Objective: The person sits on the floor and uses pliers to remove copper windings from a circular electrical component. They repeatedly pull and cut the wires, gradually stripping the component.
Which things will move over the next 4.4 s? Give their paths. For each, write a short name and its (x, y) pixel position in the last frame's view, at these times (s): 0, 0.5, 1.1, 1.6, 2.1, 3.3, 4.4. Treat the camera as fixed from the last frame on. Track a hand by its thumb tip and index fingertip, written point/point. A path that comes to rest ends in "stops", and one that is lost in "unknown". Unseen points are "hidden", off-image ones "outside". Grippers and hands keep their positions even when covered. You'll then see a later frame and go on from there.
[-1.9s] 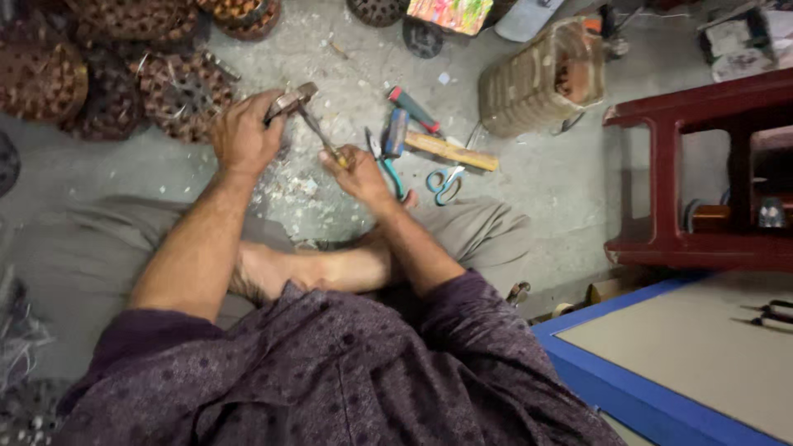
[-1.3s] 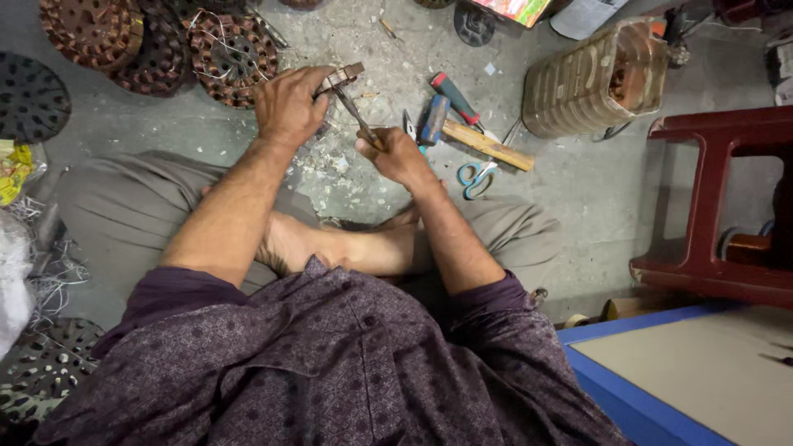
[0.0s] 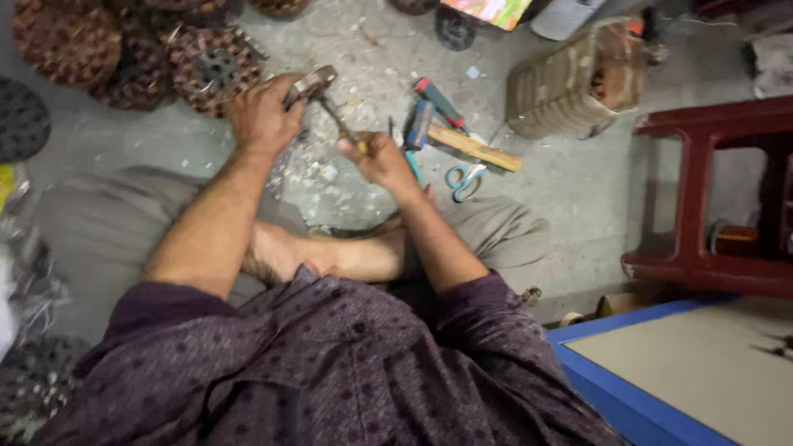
right hand: (340, 145)/(349, 154) (342, 148)/(361, 151) (330, 140)/(353, 141) (330, 135)/(359, 140) (344, 146)/(348, 146) (340, 139)/(367, 149) (334, 139)/(355, 140)

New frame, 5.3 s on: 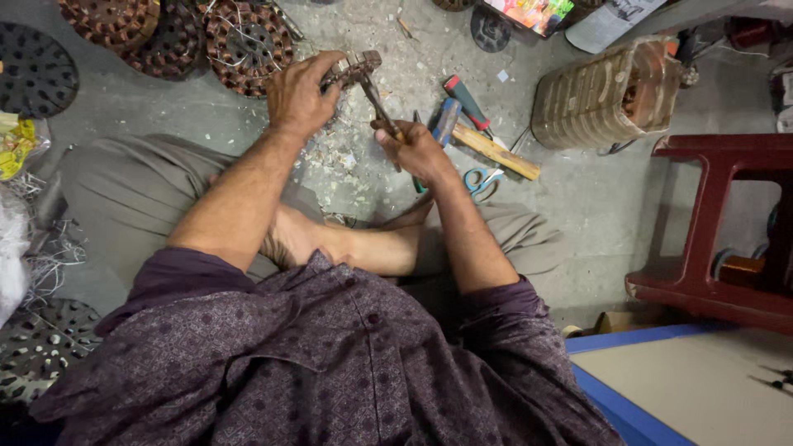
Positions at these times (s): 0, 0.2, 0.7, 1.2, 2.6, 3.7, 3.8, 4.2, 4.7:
round stator with copper windings: (351, 72) (352, 74) (353, 75) (346, 76) (337, 89) (323, 79) (323, 79) (340, 95) (360, 115)
yellow-handled cutting pliers: (384, 116) (381, 118) (380, 117) (372, 120) (356, 171) stops
teal-handled needle-nose pliers: (420, 151) (420, 151) (420, 151) (420, 151) (387, 124) (360, 153) (361, 150) (368, 157) (371, 176)
left hand: (340, 88)/(341, 57) (341, 91)/(345, 58) (338, 91)/(345, 62) (335, 91)/(336, 60) (280, 64)/(303, 58) (324, 81)/(318, 61) (325, 83)/(320, 61) (341, 99)/(339, 77) (363, 132)/(354, 104)
right hand: (376, 136)/(375, 133) (373, 138)/(374, 129) (370, 123)/(388, 116) (355, 128)/(380, 134) (393, 124)/(397, 121) (381, 165)/(388, 173) (382, 161)/(390, 170) (378, 164)/(399, 179) (402, 171)/(390, 199)

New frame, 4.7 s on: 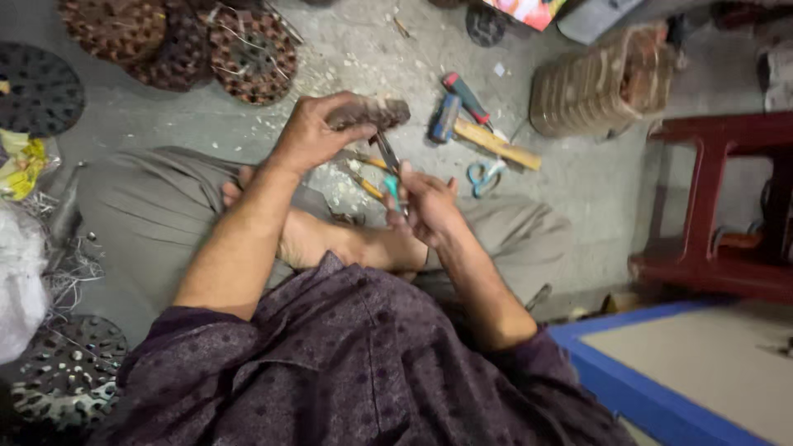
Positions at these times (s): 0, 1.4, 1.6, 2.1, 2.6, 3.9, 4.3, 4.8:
round stator with copper windings: (367, 115) (331, 81) (343, 86) (342, 87) (334, 77) (344, 86) (351, 104) (366, 115)
teal-handled needle-nose pliers: (392, 173) (390, 150) (391, 149) (390, 182) (654, 107) (384, 153) (378, 171) (381, 180)
left hand: (371, 132)/(360, 104) (339, 88)/(326, 65) (351, 98)/(339, 71) (349, 98)/(327, 73) (330, 86)/(331, 72) (348, 91)/(336, 69) (355, 107)/(352, 81) (370, 131)/(359, 107)
right hand: (412, 169)/(400, 197) (385, 162)/(390, 175) (382, 158)/(392, 173) (380, 186)/(399, 197) (626, 118)/(637, 121) (376, 157)/(377, 172) (395, 162)/(385, 194) (399, 170)/(395, 204)

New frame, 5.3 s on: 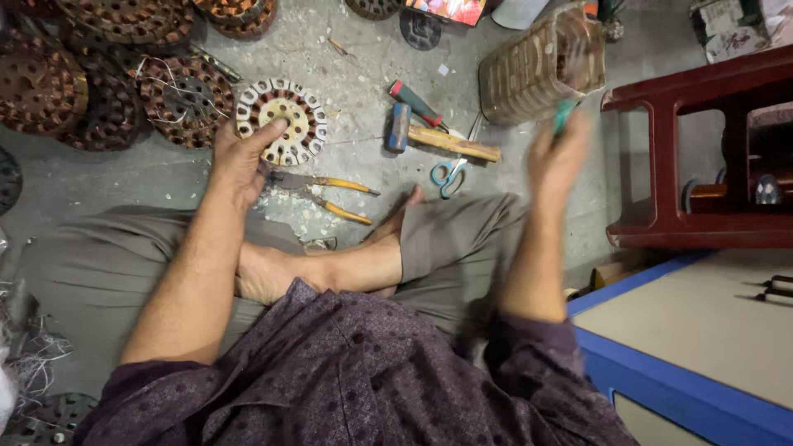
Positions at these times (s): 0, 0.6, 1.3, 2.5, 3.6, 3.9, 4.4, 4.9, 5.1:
round stator with copper windings: (280, 123) (259, 107) (286, 111) (268, 109) (287, 109) (290, 113) (267, 100) stops
teal-handled needle-nose pliers: (565, 109) (388, 176) (328, 176) (575, 96) (333, 175) (357, 187) (581, 96) (352, 165) (334, 163)
left hand: (283, 126)/(272, 107) (261, 107)/(248, 94) (279, 116)/(264, 94) (274, 117)/(259, 97) (291, 119)/(275, 93) (300, 123)/(271, 102) (265, 109)/(258, 94) (265, 104)/(252, 94) (265, 102)/(251, 91)
right hand: (544, 122)/(548, 118) (383, 179)/(384, 183) (341, 166)/(342, 198) (568, 116)/(575, 115) (342, 166)/(343, 197) (353, 195)/(361, 200) (585, 104)/(604, 99) (353, 177)/(354, 183) (332, 172)/(335, 182)

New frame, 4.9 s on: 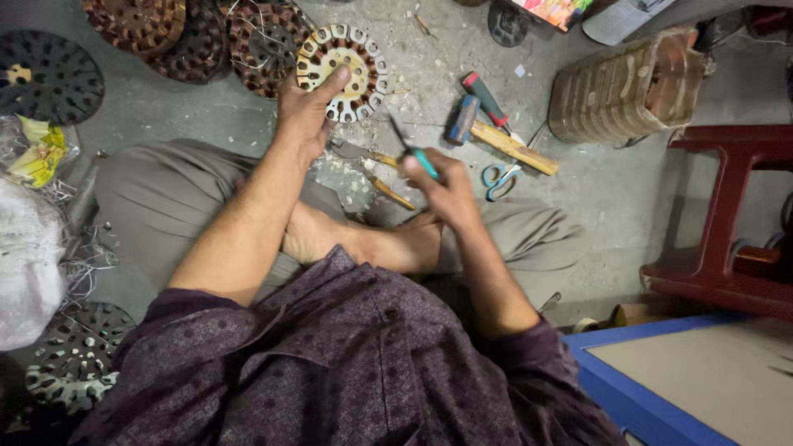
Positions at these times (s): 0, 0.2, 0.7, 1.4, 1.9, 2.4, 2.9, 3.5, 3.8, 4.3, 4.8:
round stator with copper windings: (341, 72) (343, 71) (366, 77) (343, 76) (342, 76) (353, 80) (363, 85) (351, 87) (347, 86) (350, 77) (364, 83)
teal-handled needle-nose pliers: (413, 151) (397, 145) (393, 153) (656, 130) (534, 145) (399, 146) (392, 155) (698, 125) (641, 133) (401, 156) (388, 155)
left hand: (346, 73)/(334, 60) (347, 71)/(335, 57) (361, 81)/(353, 58) (345, 79)/(326, 67) (350, 78)/(333, 62) (359, 81)/(348, 66) (370, 90)/(356, 72) (356, 91)/(348, 72) (352, 89)/(327, 62) (355, 77)/(338, 54) (367, 89)/(351, 53)
right hand: (412, 163)/(410, 169) (395, 154)/(392, 164) (401, 146)/(384, 176) (631, 142)/(652, 144) (524, 154)/(526, 157) (394, 157)/(391, 166) (400, 152)/(395, 182) (661, 144)/(681, 135) (616, 142)/(627, 143) (399, 169)/(399, 175) (406, 149)/(388, 179)

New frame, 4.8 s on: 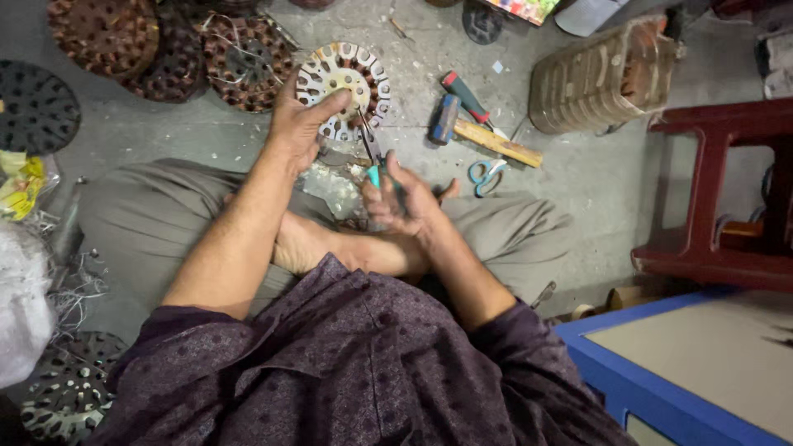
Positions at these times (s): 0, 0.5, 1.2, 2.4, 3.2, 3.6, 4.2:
round stator with copper windings: (343, 92) (362, 105) (327, 87) (348, 98) (330, 87) (330, 89) (343, 92)
teal-handled needle-nose pliers: (373, 161) (392, 169) (633, 116) (377, 168) (663, 98) (488, 154) (384, 155)
left hand: (347, 97)/(329, 62) (367, 119)/(344, 92) (332, 93)/(307, 68) (352, 99)/(334, 71) (332, 92)/(314, 69) (339, 92)/(319, 64) (347, 92)/(320, 65)
right hand: (390, 154)/(374, 185) (384, 178)/(398, 188) (630, 126)/(645, 130) (387, 159)/(389, 187) (627, 119)/(649, 115) (480, 158)/(482, 165) (377, 164)/(384, 175)

